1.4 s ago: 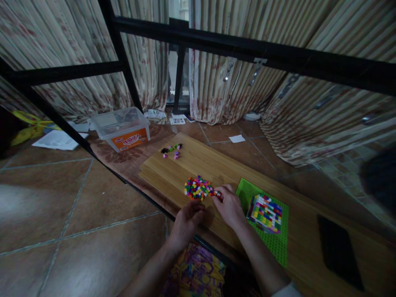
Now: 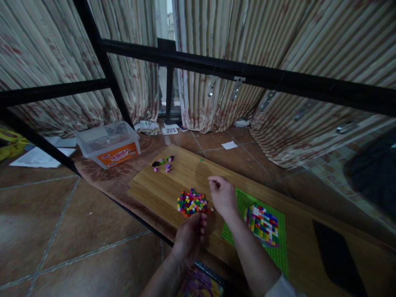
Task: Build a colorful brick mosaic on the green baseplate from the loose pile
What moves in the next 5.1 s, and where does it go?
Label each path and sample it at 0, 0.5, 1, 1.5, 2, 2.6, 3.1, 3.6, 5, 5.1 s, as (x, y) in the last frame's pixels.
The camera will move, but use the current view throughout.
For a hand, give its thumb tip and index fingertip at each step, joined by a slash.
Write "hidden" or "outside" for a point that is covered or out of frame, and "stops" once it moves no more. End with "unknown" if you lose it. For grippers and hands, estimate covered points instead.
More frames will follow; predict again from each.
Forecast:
left hand: (201, 213)/(205, 217) (201, 217)/(206, 226) (210, 220)/(210, 225) (252, 211)/(246, 211) (272, 200)/(264, 203) (272, 208)/(267, 209) (272, 208)/(268, 209) (262, 205)/(275, 213) (271, 196)/(266, 197) (276, 199)/(270, 200)
right hand: (210, 181)/(206, 179) (199, 161)/(195, 162) (219, 205)/(212, 204) (298, 227)/(294, 222) (274, 212)/(273, 206) (273, 212)/(274, 205) (272, 213)/(274, 204) (307, 242)/(301, 233) (279, 214)/(274, 210) (277, 214)/(273, 210)

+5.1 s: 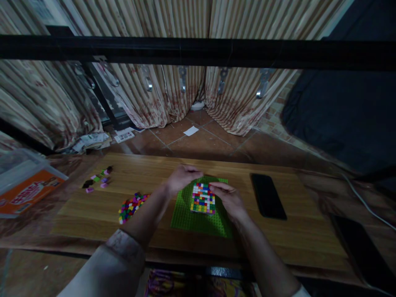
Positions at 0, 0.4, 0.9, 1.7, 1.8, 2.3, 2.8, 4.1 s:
small orange brick: hidden hidden hidden (199, 214) (200, 215) (182, 217) hidden (177, 231)
small white brick: hidden hidden hidden (205, 212) (206, 213) (218, 186) (212, 187) hidden
small pink brick: hidden hidden hidden (202, 222) (202, 223) (185, 222) hidden (184, 230)
left hand: (205, 175)/(203, 177) (211, 184)/(208, 185) (210, 183)/(208, 184) (183, 194)/(208, 197) (184, 194)/(209, 198) (186, 203)/(190, 199) (185, 205)/(188, 201) (159, 210)/(184, 205)
right hand: (210, 188)/(210, 184) (210, 188)/(210, 185) (213, 188)/(214, 181) (210, 216)/(201, 211) (210, 217)/(202, 213) (220, 187)/(218, 186) (212, 188)/(211, 186) (189, 236)/(184, 231)

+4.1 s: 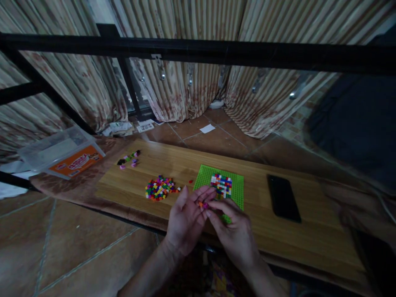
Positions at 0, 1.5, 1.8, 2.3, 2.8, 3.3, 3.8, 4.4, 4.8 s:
small orange brick: (200, 205) hidden hidden hidden hidden (206, 207) (223, 205) (233, 183) (230, 181)
small pink brick: (205, 206) (229, 177) (229, 178) (229, 179) (228, 179) hidden hidden hidden hidden
left hand: (186, 186)/(207, 186) (203, 200)/(204, 200) (203, 201)/(204, 202) (203, 202)/(204, 203) (205, 205)/(206, 205) (201, 189)/(214, 193) (213, 183)/(233, 186) (220, 171)/(222, 168) (231, 175)/(236, 174)
right hand: (210, 211)/(206, 207) (234, 179)/(227, 177) (234, 179)/(228, 177) (232, 179)/(228, 179) (230, 180)/(227, 179) (242, 184)/(238, 180) (226, 205)/(220, 203) (234, 184)/(231, 183) (231, 182)/(231, 182)

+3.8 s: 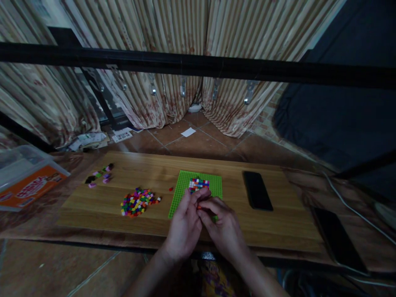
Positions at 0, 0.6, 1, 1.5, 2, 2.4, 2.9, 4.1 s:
small orange brick: (199, 211) (210, 186) (208, 185) hidden hidden hidden hidden hidden
left hand: (187, 191)/(207, 191) (197, 176)/(198, 172) (208, 178)/(213, 176) (209, 183)/(213, 177) (209, 181)/(212, 176) (159, 203)/(162, 197) (129, 231)/(126, 217) (116, 241)/(120, 231)
right hand: (202, 210)/(196, 209) (211, 187)/(209, 186) (209, 185)/(209, 185) (208, 185)/(208, 182) (210, 186)/(211, 182) (201, 211)/(200, 203) (164, 205)/(162, 191) (127, 217)/(132, 191)

